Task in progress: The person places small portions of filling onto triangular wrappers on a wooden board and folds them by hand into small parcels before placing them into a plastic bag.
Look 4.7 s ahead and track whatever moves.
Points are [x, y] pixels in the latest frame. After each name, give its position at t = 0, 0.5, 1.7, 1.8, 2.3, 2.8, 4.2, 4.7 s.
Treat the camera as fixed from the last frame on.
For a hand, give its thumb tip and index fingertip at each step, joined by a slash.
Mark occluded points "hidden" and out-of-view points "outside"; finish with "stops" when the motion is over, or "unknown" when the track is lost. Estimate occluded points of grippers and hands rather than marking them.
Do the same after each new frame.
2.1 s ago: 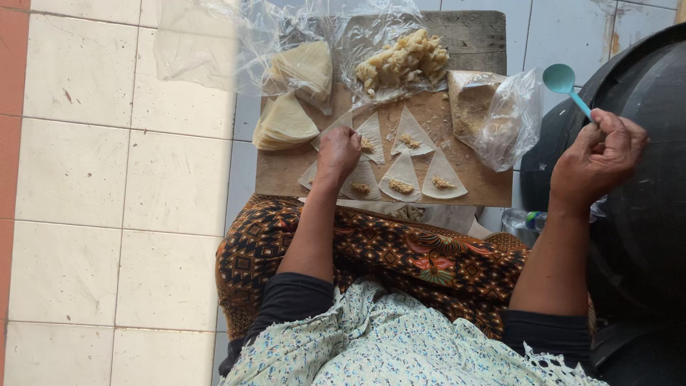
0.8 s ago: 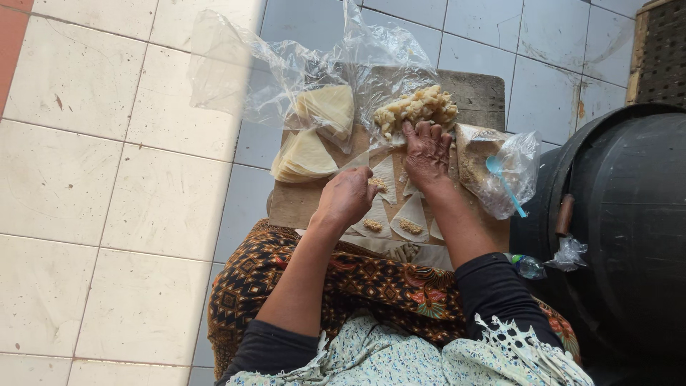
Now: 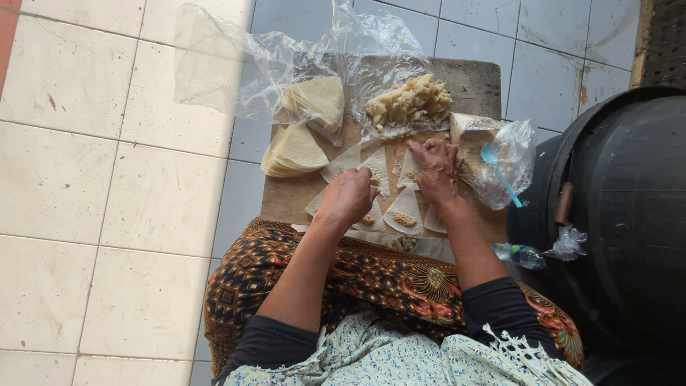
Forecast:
left hand: [376, 189]/[365, 183] [375, 189]/[363, 181] [372, 188]/[362, 180] [370, 187]/[361, 180] [373, 189]/[361, 179] [373, 187]/[362, 178] [392, 203]/[393, 199] [389, 200]/[390, 192]
right hand: [430, 167]/[411, 148] [428, 166]/[418, 152] [397, 167]/[386, 149] [400, 172]/[390, 150] [415, 139]/[397, 119] [401, 167]/[390, 150] [426, 202]/[413, 182] [418, 206]/[409, 182]

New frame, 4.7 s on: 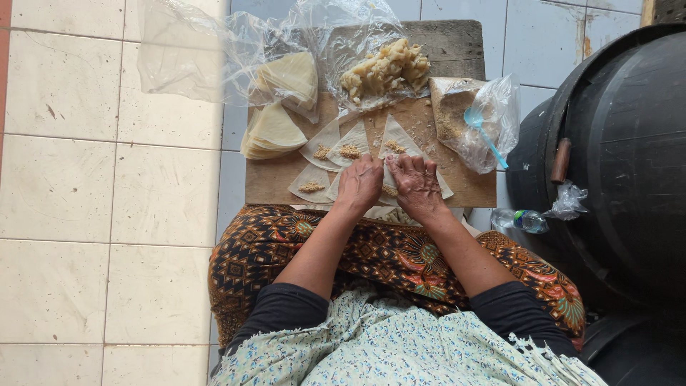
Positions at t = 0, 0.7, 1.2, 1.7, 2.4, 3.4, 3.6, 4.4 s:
triangular wrapper with filling: [444, 188] [444, 188] [444, 188] [444, 188] [444, 188] [434, 177] stops
left hand: [374, 177]/[374, 169] [372, 168]/[372, 166] [405, 185]/[407, 180] [401, 185]/[403, 181] [398, 184]/[401, 181] [411, 176]/[406, 169] [410, 167]/[408, 158] [410, 176]/[409, 177]
right hand: [403, 180]/[390, 156] [447, 170]/[436, 153] [426, 171]/[421, 147] [435, 171]/[416, 155] [432, 173]/[418, 154] [427, 179]/[430, 173] [429, 178]/[426, 172] [422, 181]/[423, 175]

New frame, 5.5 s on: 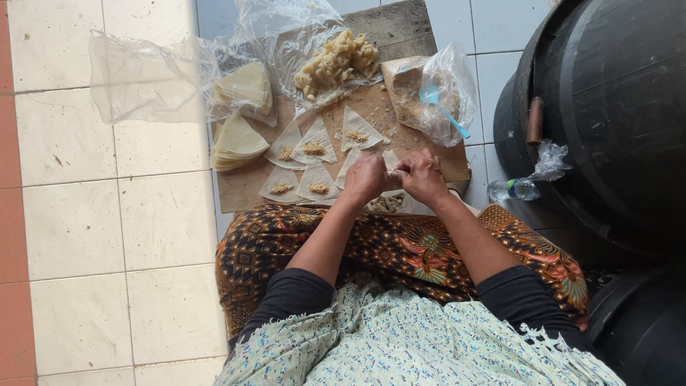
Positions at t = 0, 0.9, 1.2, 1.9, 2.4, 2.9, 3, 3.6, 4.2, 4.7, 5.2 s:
triangular wrapper with filling: [345, 172] [345, 172] [345, 172] [345, 172] [345, 172] [345, 172] [345, 172] [345, 172] [345, 172] [352, 190] [353, 190]
left hand: [393, 178]/[379, 173] [382, 175]/[383, 167] [381, 175]/[380, 154] [386, 164]/[387, 159] [361, 171]/[356, 172] [349, 176]/[341, 175] [348, 175]/[341, 174] [346, 179]/[339, 173] [345, 183]/[343, 177] [356, 182]/[352, 175] [360, 182]/[358, 170]
right hand: [398, 173]/[399, 170] [404, 178]/[397, 165] [397, 175]/[398, 153] [391, 172]/[393, 168] [396, 204]/[399, 199] [406, 155]/[391, 141] [406, 155]/[392, 146] [388, 173]/[367, 163] [387, 184]/[386, 179] [385, 194]/[391, 188] [387, 192]/[390, 186]

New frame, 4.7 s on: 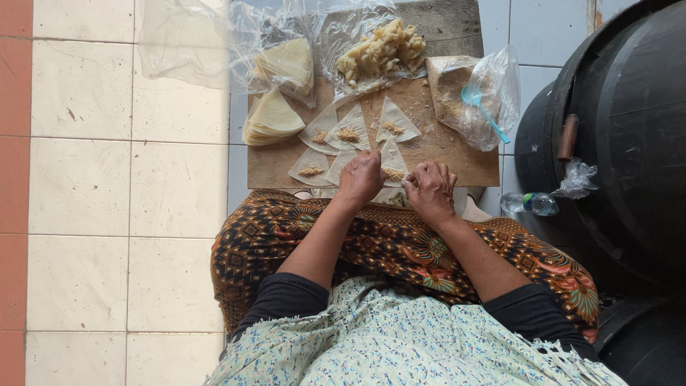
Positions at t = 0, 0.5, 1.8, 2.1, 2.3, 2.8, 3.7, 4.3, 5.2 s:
triangular wrapper with filling: [392, 169] [394, 169] [391, 167] [390, 168] [389, 168] [384, 162] [387, 154] [392, 162] [391, 160]
left hand: [378, 170]/[374, 163] [383, 170]/[381, 157] [380, 171]/[375, 168] [382, 171]/[374, 167] [380, 170]/[375, 166] [377, 169]/[378, 165] [384, 168]/[384, 163] [396, 182]/[378, 176] [384, 170]/[384, 167]
right hand: [405, 186]/[412, 180] [407, 183]/[411, 178] [407, 180]/[412, 175] [409, 181]/[416, 177] [407, 177]/[414, 175] [398, 179]/[396, 172] [401, 168]/[399, 163] [401, 177]/[401, 173] [400, 170]/[397, 163]

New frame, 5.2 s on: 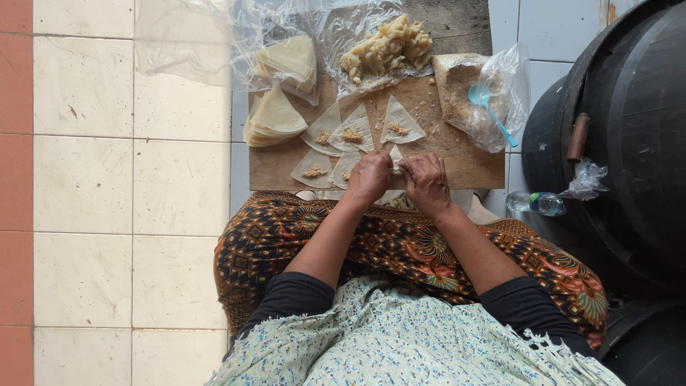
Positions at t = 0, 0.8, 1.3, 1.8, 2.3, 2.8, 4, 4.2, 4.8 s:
triangular wrapper with filling: [397, 163] [397, 159] [394, 157] [396, 150] [405, 168] [407, 167] [344, 135] [342, 137] [360, 132]
left hand: [388, 169]/[388, 166] [389, 170]/[385, 165] [384, 167]/[385, 163] [388, 158]/[386, 151] [397, 162]/[399, 160] [400, 161]/[399, 161] [348, 132]/[347, 124] [347, 132]/[346, 124] [358, 131]/[360, 122]
right hand: [404, 169]/[401, 163] [407, 173]/[401, 165] [400, 173]/[403, 150] [398, 167]/[401, 143] [398, 179]/[405, 168] [411, 173]/[412, 163] [393, 86]/[379, 68] [384, 83]/[377, 75] [387, 149]/[359, 130]

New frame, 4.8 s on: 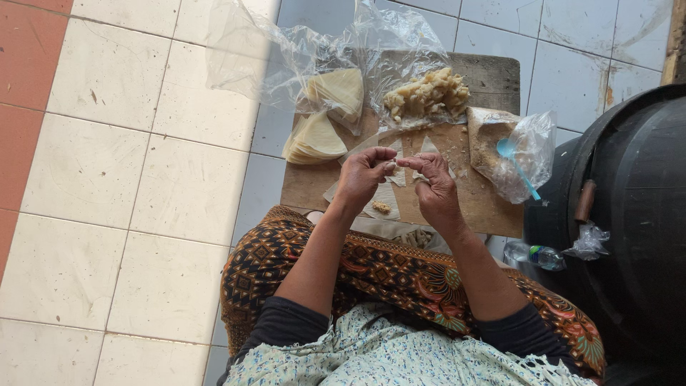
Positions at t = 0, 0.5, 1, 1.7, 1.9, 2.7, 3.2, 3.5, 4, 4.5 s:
triangular wrapper with filling: [393, 164] [396, 168] [405, 170] [421, 201] [436, 238] hidden hidden hidden hidden hidden
wooden board: [405, 164] [405, 164] [405, 164] [405, 164] [405, 164] [398, 157] [399, 139] [398, 135] [401, 140] [401, 147]
left hand: [392, 163]/[394, 155] [398, 170]/[401, 157] [401, 169]/[401, 156] [406, 167]/[397, 163] [384, 157]/[375, 153] [287, 142]/[271, 153] [298, 145]/[278, 155] [300, 143]/[276, 152] [289, 136]/[280, 146] [296, 136]/[279, 146]
right hand: [422, 184]/[400, 164] [424, 179]/[403, 167] [410, 177]/[416, 165] [427, 207]/[431, 192] [436, 234]/[439, 221] [540, 173]/[534, 167] [553, 152]/[543, 148] [548, 148]/[539, 144] [561, 149]/[548, 147] [562, 166]/[550, 163]

